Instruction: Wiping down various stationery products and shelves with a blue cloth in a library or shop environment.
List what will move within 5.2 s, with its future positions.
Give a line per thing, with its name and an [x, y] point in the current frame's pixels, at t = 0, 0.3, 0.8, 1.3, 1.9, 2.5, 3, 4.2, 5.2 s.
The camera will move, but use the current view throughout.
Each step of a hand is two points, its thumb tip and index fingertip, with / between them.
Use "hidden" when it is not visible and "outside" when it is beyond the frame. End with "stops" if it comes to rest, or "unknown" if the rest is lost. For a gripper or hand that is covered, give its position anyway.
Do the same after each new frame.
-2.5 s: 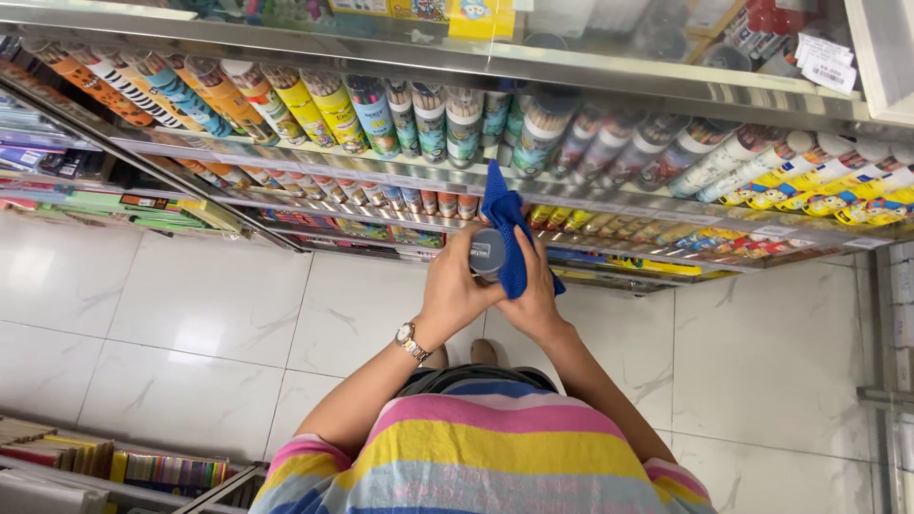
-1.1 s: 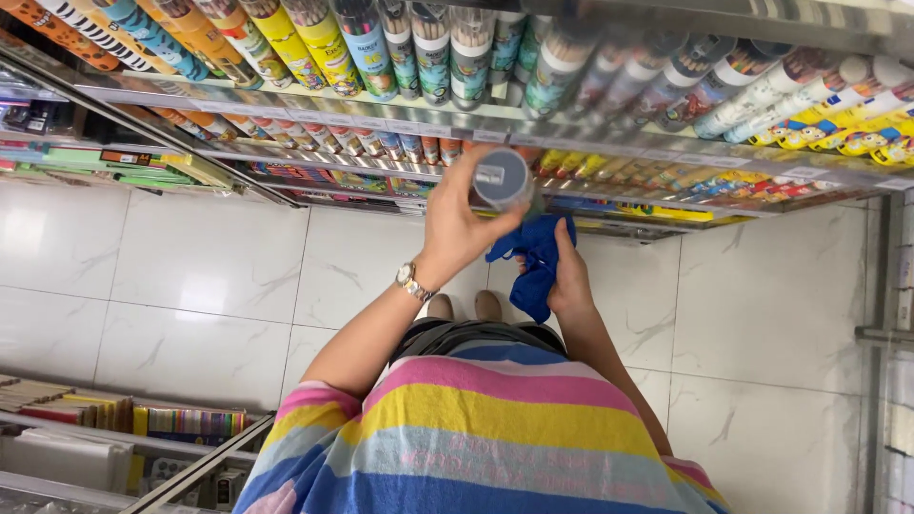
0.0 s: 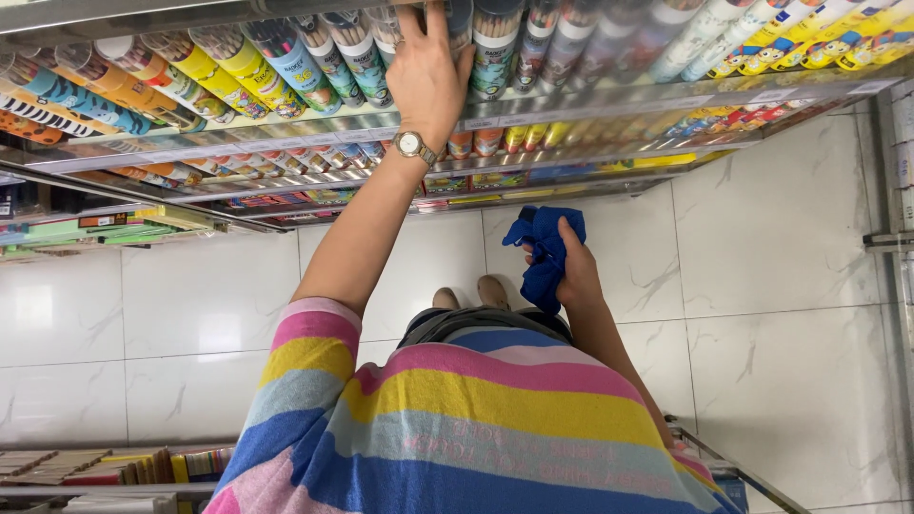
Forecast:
blue cloth: [544, 251] [543, 254] [542, 253] [545, 263] [541, 266] [571, 209] [519, 210] [546, 266] [549, 273]
medium teal pencil tube with grey lid: [454, 31] [447, 27] [438, 46] stops
wide teal pencil tube with grey lid: [494, 50] [494, 50] [494, 50] [508, 33] [493, 85] [493, 156] [484, 205] [510, 219] [498, 31]
left hand: [469, 45]/outside [462, 39]/outside [500, 42]/outside [513, 56]/outside [504, 110]/[479, 49] [512, 187]/[485, 127] [495, 245]/[483, 179] [515, 252]/[498, 192] [522, 52]/[464, 9]
right hand: [564, 220]/[541, 223] [559, 222]/[537, 228] [561, 225]/[540, 229] [563, 232]/[542, 235] [558, 233]/[539, 236] [556, 237]/[580, 176] [484, 249]/[514, 179] [563, 218]/[539, 241] [558, 249]/[544, 255]

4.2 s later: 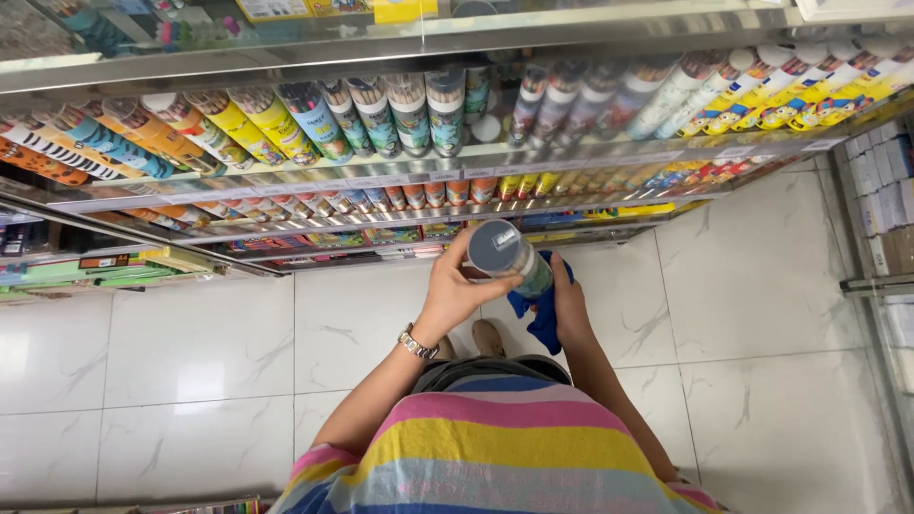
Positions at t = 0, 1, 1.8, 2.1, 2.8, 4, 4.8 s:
blue cloth: [543, 303] [546, 309] [539, 310] [544, 307] [521, 304] [446, 313] [450, 291]
wide teal pencil tube with grey lid: [508, 257] [496, 95] [499, 91] [491, 106] stops
slim teal pencil tube: [347, 117] [347, 117] [347, 117] [347, 117] [347, 117] [402, 292] [398, 275]
left hand: [515, 284]/[499, 230] [517, 112]/[467, 77] [509, 105]/[465, 59] [454, 133]/[410, 87] [360, 123]/[319, 83] [410, 309]/[379, 274] [396, 298]/[360, 271]
right hand: [557, 257]/[535, 279] [554, 286]/[540, 292] [546, 288]/[531, 297] [550, 287]/[535, 297] [524, 281]/[512, 289] [425, 326]/[413, 281] [440, 284]/[433, 272]

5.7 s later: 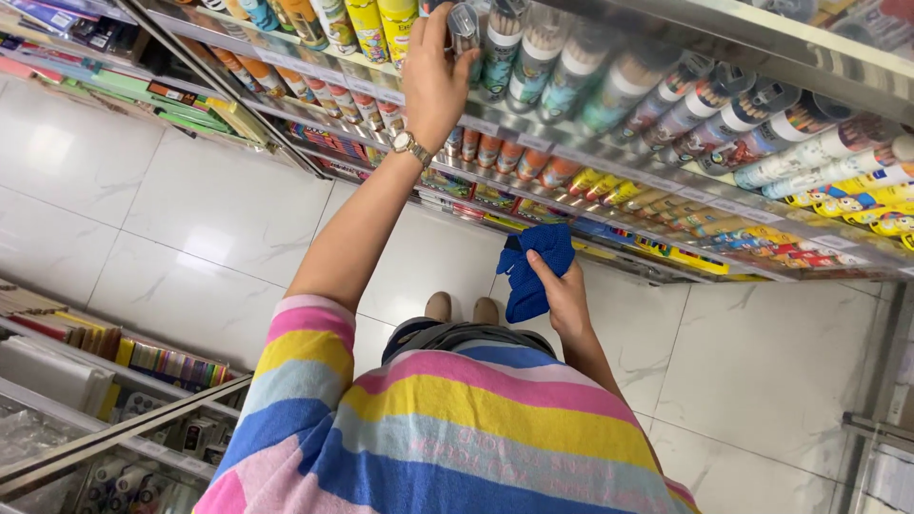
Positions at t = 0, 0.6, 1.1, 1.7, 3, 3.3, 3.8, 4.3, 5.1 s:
blue cloth: [534, 267] [545, 279] [550, 276] [540, 275] [405, 277] [356, 273] [387, 281] [379, 249] [349, 233]
light blue marker tube: [436, 20] [436, 20] [436, 20] [440, 9] [339, 279] [321, 296] [305, 284] [323, 288] [295, 280]
left hand: [471, 50]/[448, 2] [479, 34]/outside [479, 50]/outside [451, 42]/outside [358, 291]/[306, 265] [353, 299]/[293, 281] [288, 316]/[232, 312] [338, 301]/[275, 294] [311, 283]/[252, 283]
right hand: [532, 255]/[532, 249] [545, 267]/[544, 262] [548, 264]/[548, 259] [540, 263]/[540, 257] [398, 308]/[365, 255] [360, 314]/[333, 253] [365, 278]/[353, 258] [375, 266]/[357, 235] [357, 278]/[343, 217]

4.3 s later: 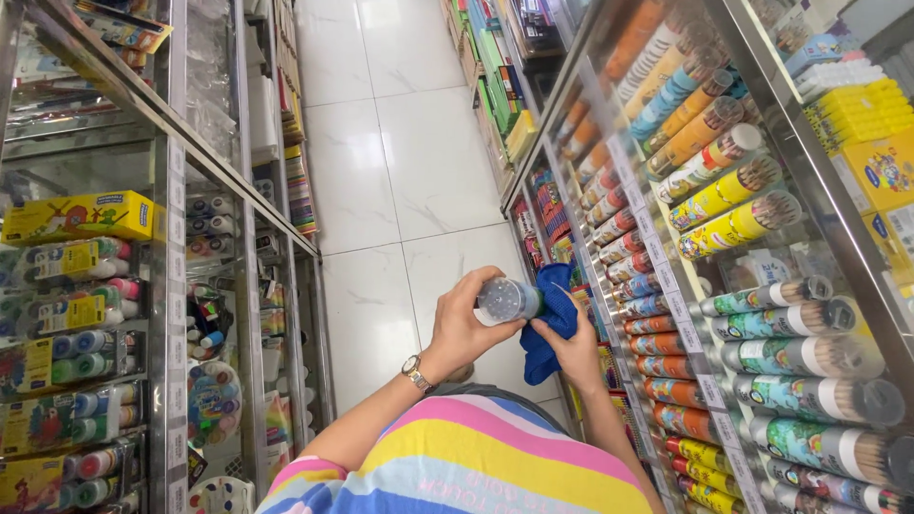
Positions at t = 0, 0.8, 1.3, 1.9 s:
blue cloth: [550, 317] [552, 288] [553, 313] [592, 367]
light blue marker tube: [511, 300] [504, 275] [527, 268] [682, 252]
left hand: [522, 323]/[501, 274] [518, 292]/[491, 249] [530, 285]/[519, 236] [667, 284]/[700, 232]
right hand: [535, 322]/[549, 293] [517, 314]/[561, 276] [529, 314]/[558, 273] [604, 354]/[607, 349]

